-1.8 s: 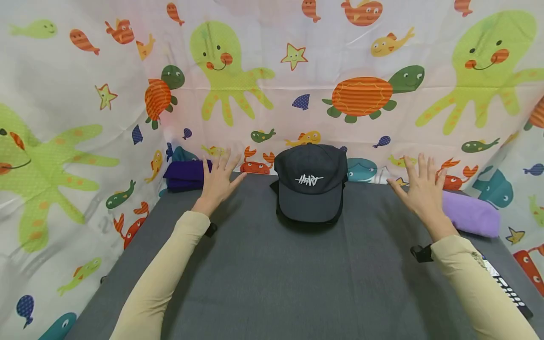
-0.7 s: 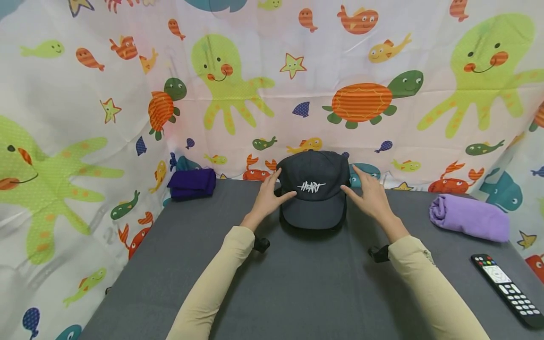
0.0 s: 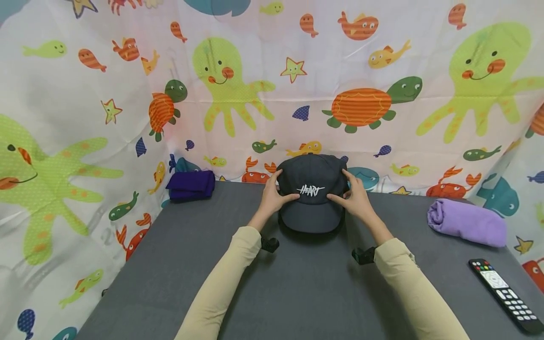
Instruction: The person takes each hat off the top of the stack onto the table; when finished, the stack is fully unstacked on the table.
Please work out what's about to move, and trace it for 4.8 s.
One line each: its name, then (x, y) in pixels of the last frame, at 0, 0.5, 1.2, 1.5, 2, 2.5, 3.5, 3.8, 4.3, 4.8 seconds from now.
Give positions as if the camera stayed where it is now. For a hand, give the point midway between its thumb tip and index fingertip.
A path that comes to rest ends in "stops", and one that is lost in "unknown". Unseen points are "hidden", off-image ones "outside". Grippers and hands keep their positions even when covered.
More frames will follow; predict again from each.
gray cap with HEART logo: (311, 194) (310, 194) (305, 195) (301, 198) (290, 206) (270, 216) (237, 240) stops
left hand: (292, 181) (290, 180) (285, 180) (280, 183) (269, 190) (250, 199) (219, 223) (219, 225) (217, 225) (217, 242)
right hand: (337, 182) (336, 181) (331, 182) (327, 185) (316, 192) (298, 201) (265, 223) (264, 226) (262, 230) (255, 251)

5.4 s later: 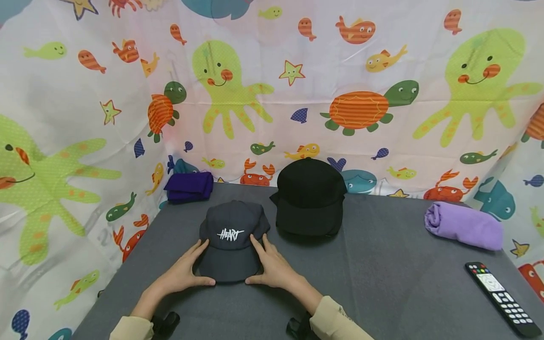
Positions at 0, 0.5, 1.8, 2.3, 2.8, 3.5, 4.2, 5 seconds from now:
gray cap with HEART logo: (232, 240) (234, 229) (238, 207) stops
left hand: (216, 257) (218, 250) (224, 228) (224, 223) (229, 220) (250, 216) (275, 213) (287, 205)
right hand: (250, 255) (249, 248) (252, 227) unknown

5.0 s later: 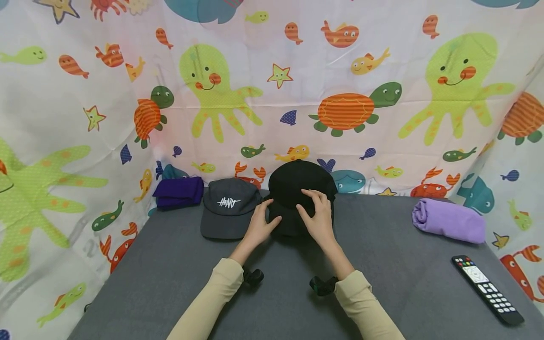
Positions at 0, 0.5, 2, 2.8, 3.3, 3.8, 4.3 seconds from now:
plain black cap: (301, 197) (301, 198) (300, 200) (305, 204) (312, 206) (328, 212) (347, 223)
left hand: (279, 207) (282, 204) (282, 205) (286, 206) (290, 204) (303, 210) (320, 221)
right hand: (301, 197) (319, 196) (323, 201) (332, 202) (346, 199) (363, 205) (384, 215)

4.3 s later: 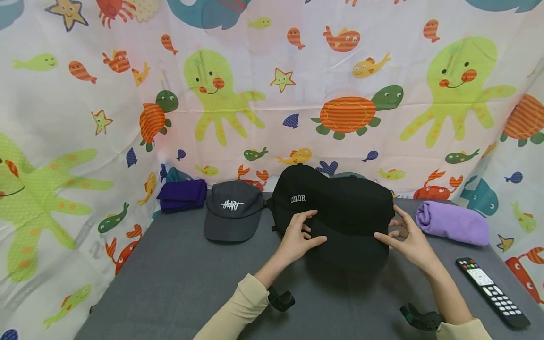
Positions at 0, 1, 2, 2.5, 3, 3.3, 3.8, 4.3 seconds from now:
plain black cap: (350, 225) (384, 247) (390, 252) (388, 249) (385, 243) (383, 238) (379, 228) (377, 221)
left hand: (323, 223) (355, 248) (371, 264) (373, 269) (370, 261) (369, 257) (366, 247) (364, 239)
right hand: (387, 217) (420, 240) (422, 259) (415, 269) (411, 265) (408, 262) (402, 253) (401, 245)

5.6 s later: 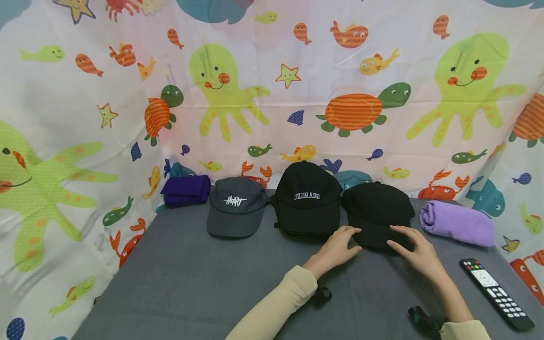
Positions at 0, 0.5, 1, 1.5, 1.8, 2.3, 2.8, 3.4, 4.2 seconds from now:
black COLORADO cap: (308, 198) (308, 198) (308, 198) (308, 198) (308, 198) (308, 198) (308, 199) (307, 202) (300, 209)
left hand: (362, 238) (358, 236) (331, 223) (306, 215) (297, 213) (292, 211) (293, 210) (291, 210) (279, 213)
right hand: (389, 233) (373, 229) (355, 222) (339, 212) (334, 210) stops

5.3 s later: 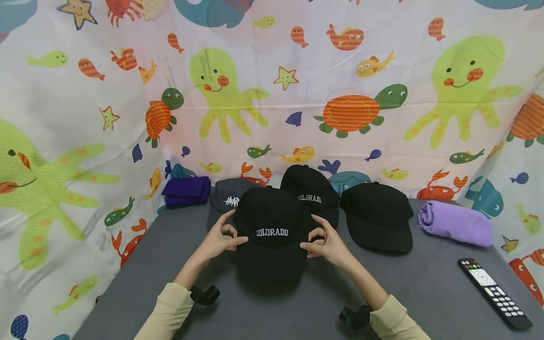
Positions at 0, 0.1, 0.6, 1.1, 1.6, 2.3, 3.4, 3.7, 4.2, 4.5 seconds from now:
black COLORADO cap: (273, 234) (269, 236) (256, 245) (240, 250) (218, 259) (193, 269) (166, 266) stops
left hand: (243, 222) (240, 224) (228, 233) (212, 239) (191, 251) (166, 263) (141, 258) (142, 257) (143, 256) (145, 252)
right hand: (308, 228) (305, 230) (292, 240) (278, 246) (259, 260) (235, 267) (215, 259) (213, 260) (218, 260) (225, 258)

